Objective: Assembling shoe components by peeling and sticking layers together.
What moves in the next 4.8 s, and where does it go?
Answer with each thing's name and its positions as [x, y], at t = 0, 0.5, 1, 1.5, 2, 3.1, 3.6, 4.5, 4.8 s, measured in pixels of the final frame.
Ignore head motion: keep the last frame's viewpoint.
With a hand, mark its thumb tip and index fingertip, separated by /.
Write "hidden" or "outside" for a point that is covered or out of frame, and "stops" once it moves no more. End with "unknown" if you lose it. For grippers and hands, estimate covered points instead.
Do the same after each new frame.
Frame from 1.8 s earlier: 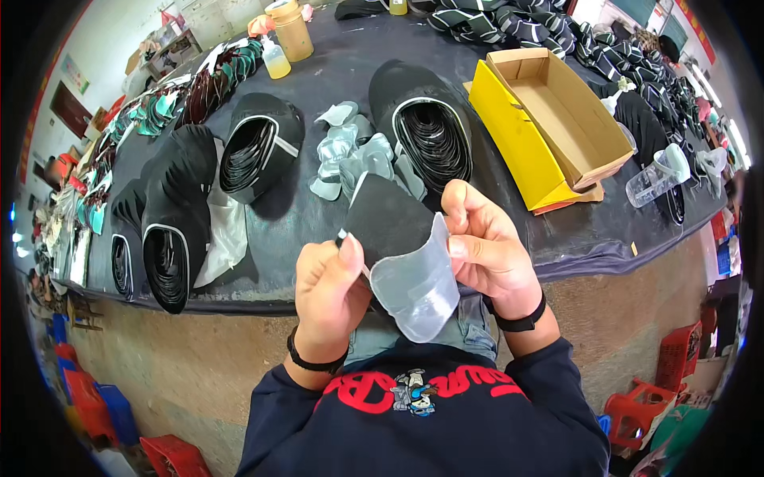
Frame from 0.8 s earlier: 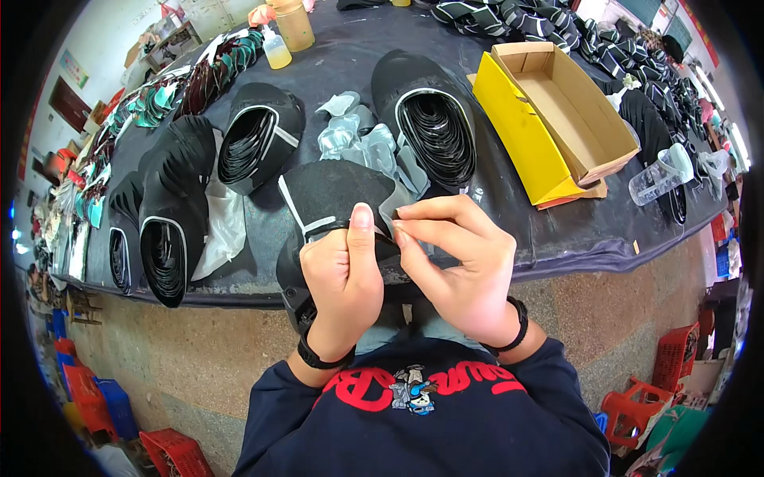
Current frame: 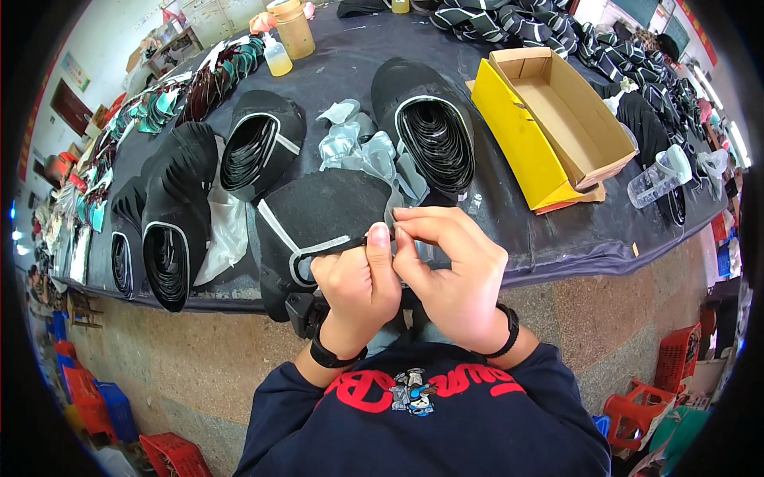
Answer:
black shoe upper with grey trim: [320, 221] [354, 191] [350, 218] [397, 225] [387, 236] [368, 225] [435, 305] [393, 236] [362, 227]
grey translucent heel patch: [393, 209] [380, 221] [367, 263] [408, 277] [406, 288] [391, 288] [435, 336] [412, 288] [387, 262]
clear backing film: hidden [429, 221] [399, 218] stops
left hand: [378, 227]/[387, 255] [387, 233]/[378, 201] [333, 271]/[342, 212] [387, 286]/[386, 220] [381, 311]/[376, 229] [353, 275]/[365, 253] [399, 352]/[385, 322] [403, 296]/[390, 288] [393, 291]/[391, 243]
right hand: [405, 238]/[408, 224] [461, 197]/[453, 193] [526, 264]/[523, 242] [432, 243]/[438, 234] [448, 213]/[446, 219] [447, 251]/[423, 259] [426, 279]/[396, 289] [407, 274]/[413, 224] [403, 284]/[400, 229]

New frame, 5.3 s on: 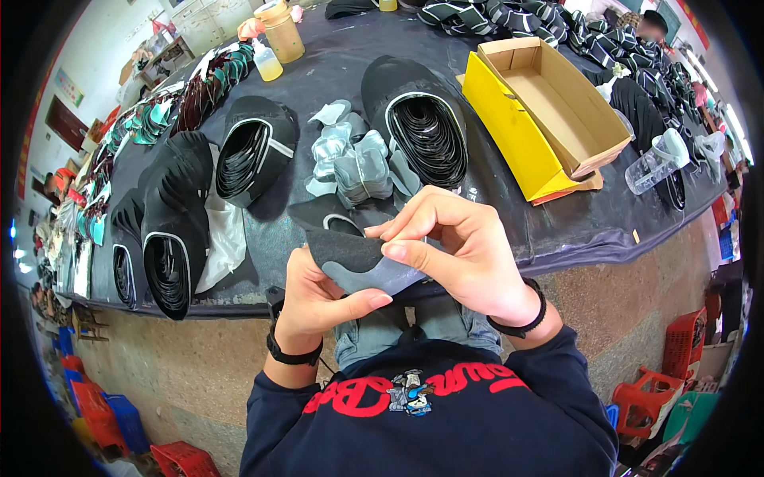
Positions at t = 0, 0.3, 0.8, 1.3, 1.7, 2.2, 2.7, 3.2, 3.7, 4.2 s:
black shoe upper with grey trim: [340, 238] [339, 238] [382, 242] [382, 245] [377, 222] [336, 168] [235, 179] [254, 168] [255, 155] [254, 137]
grey translucent heel patch: [376, 277] [370, 267] [401, 303] [396, 292] [388, 258] hidden hidden hidden hidden hidden
left hand: [385, 301]/[382, 251] [378, 298]/[365, 237] [382, 303]/[390, 272] [381, 283]/[395, 252] [318, 209]/[375, 209] [304, 301]/[236, 210] [219, 210]/[233, 214] [214, 187]/[221, 200] [255, 190]/[212, 184] [258, 177]/[205, 174]
right hand: [392, 250]/[400, 247] [431, 187]/[431, 205] [403, 304]/[377, 271] [391, 267]/[371, 261] [397, 204]/[379, 214] [346, 327]/[322, 306] [390, 307]/[356, 280] [455, 200]/[455, 185] [465, 197]/[462, 187] [417, 211]/[418, 194]

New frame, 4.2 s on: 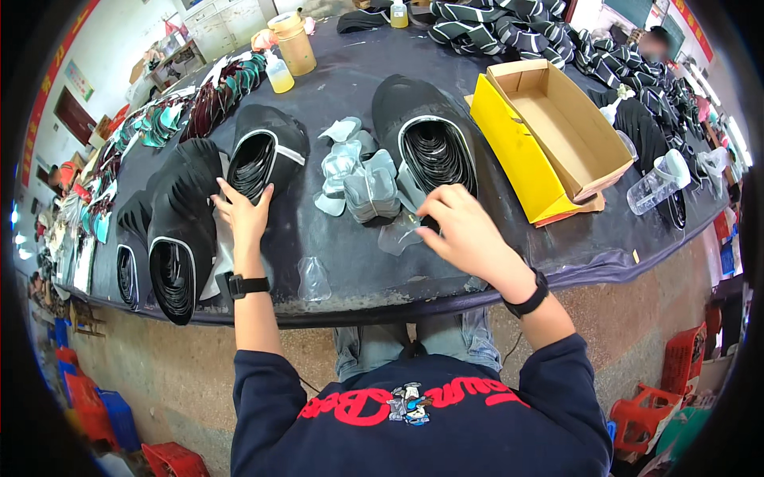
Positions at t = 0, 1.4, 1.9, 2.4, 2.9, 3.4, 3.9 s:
grey translucent heel patch: hidden [390, 199] [385, 208] [415, 203] [412, 222] [522, 204] [526, 220]
grey translucent heel patch: hidden [380, 188] [379, 212] [366, 211] [315, 228] stops
left hand: [270, 188]/[217, 182] [359, 197]/[371, 188] [356, 208]/[385, 202] [333, 212]/[347, 211] [382, 226]/[369, 195] [377, 232]/[366, 209] [472, 205]/[463, 201]
right hand: [426, 231]/[427, 215] [412, 216]/[416, 206] [384, 239]/[396, 219] [444, 195]/[436, 196] [439, 203]/[429, 208] [552, 192]/[537, 192] [521, 216]/[533, 200]

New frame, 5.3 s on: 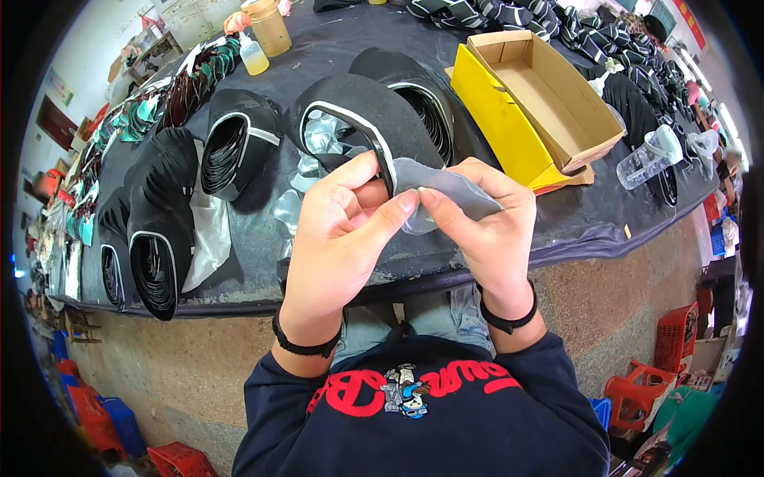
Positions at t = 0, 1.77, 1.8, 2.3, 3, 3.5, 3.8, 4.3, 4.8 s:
black shoe upper with grey trim: [358, 125] [329, 166] [328, 169] [323, 173] [323, 176] [330, 177] [330, 175] [318, 184] [341, 197]
grey translucent heel patch: [442, 193] [391, 165] [393, 164] [393, 162] [389, 171] [389, 180] [393, 181] [362, 213] [357, 237]
clear backing film: hidden hidden hidden hidden hidden [395, 178] [467, 175] [558, 177] hidden
left hand: [412, 194]/[418, 174] [332, 176]/[376, 221] [324, 174]/[383, 221] [377, 197]/[383, 207] [363, 185]/[379, 218] [367, 184]/[378, 208] [389, 209]/[391, 192] [329, 237]/[330, 193] [311, 211]/[334, 199]
right hand: [425, 201]/[430, 185] [396, 220]/[399, 191] [395, 218]/[399, 190] [409, 198]/[414, 190] [399, 204]/[406, 196] [407, 199]/[419, 189] unknown

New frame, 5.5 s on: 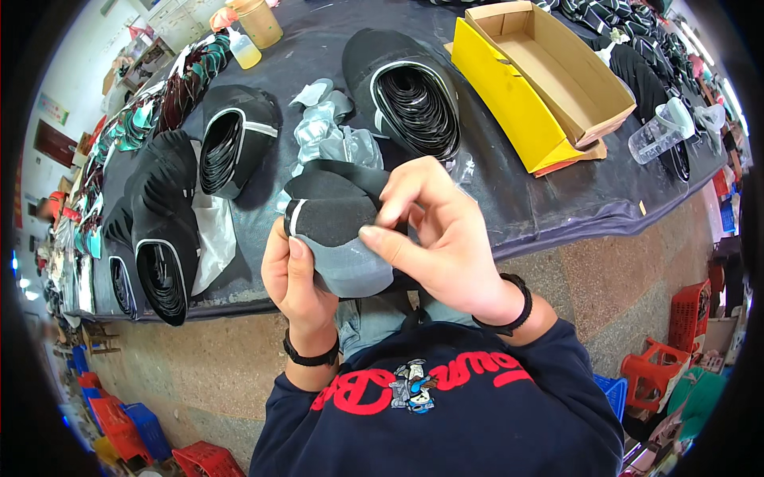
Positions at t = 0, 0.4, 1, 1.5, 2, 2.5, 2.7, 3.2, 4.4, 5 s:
black shoe upper with grey trim: [334, 209] [354, 222] [332, 240] [376, 263] [366, 270] [373, 257] [370, 262] [368, 254] [350, 226] [348, 232]
grey translucent heel patch: [352, 266] [394, 283] [381, 273] [417, 316] [429, 333] [428, 319] [432, 322] [409, 288] [380, 276] [378, 272]
left hand: [285, 240]/[312, 209] [377, 296]/[364, 234] [305, 284]/[320, 266] [385, 338]/[375, 324] [410, 350]/[391, 346] [414, 333]/[393, 330] [414, 336]/[394, 329] [385, 307]/[375, 305] [375, 299]/[373, 241] [378, 299]/[363, 230]
right hand: [370, 234]/[386, 218] [399, 302]/[370, 261] [436, 249]/[410, 233] [418, 256]/[401, 263] [415, 309]/[414, 300] [428, 313]/[429, 294] [417, 304]/[421, 299] [424, 323]/[405, 241] [391, 243]/[405, 238] [412, 183]/[425, 220]

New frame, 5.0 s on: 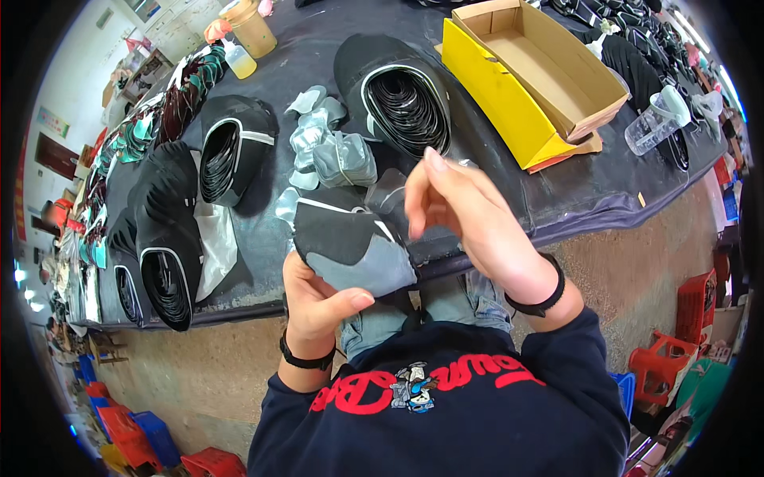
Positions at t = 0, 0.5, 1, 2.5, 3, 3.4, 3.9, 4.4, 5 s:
black shoe upper with grey trim: [340, 233] [361, 246] [366, 246] [349, 261] [209, 116] [237, 155] [239, 143] [233, 145] [233, 145]
grey translucent heel patch: [370, 271] [399, 317] [388, 301] [395, 298] hidden hidden hidden hidden hidden
grey translucent heel patch: [286, 205] [286, 205] [286, 205] [286, 205] [286, 205] [286, 205] [286, 205] [286, 205] [320, 211]
left hand: [371, 298]/[356, 230] [379, 334]/[385, 264] [370, 323]/[378, 250] [354, 295]/[369, 251] [185, 176]/[175, 166] [217, 200]/[205, 209] [207, 170]/[198, 182] [303, 185]/[303, 178] [306, 204]/[280, 193]
right hand: [399, 183]/[415, 219] [401, 314]/[397, 302] [389, 344]/[365, 301] [381, 335]/[369, 288] [235, 260]/[204, 230] outside outside [396, 230]/[397, 199] [356, 253]/[354, 228]

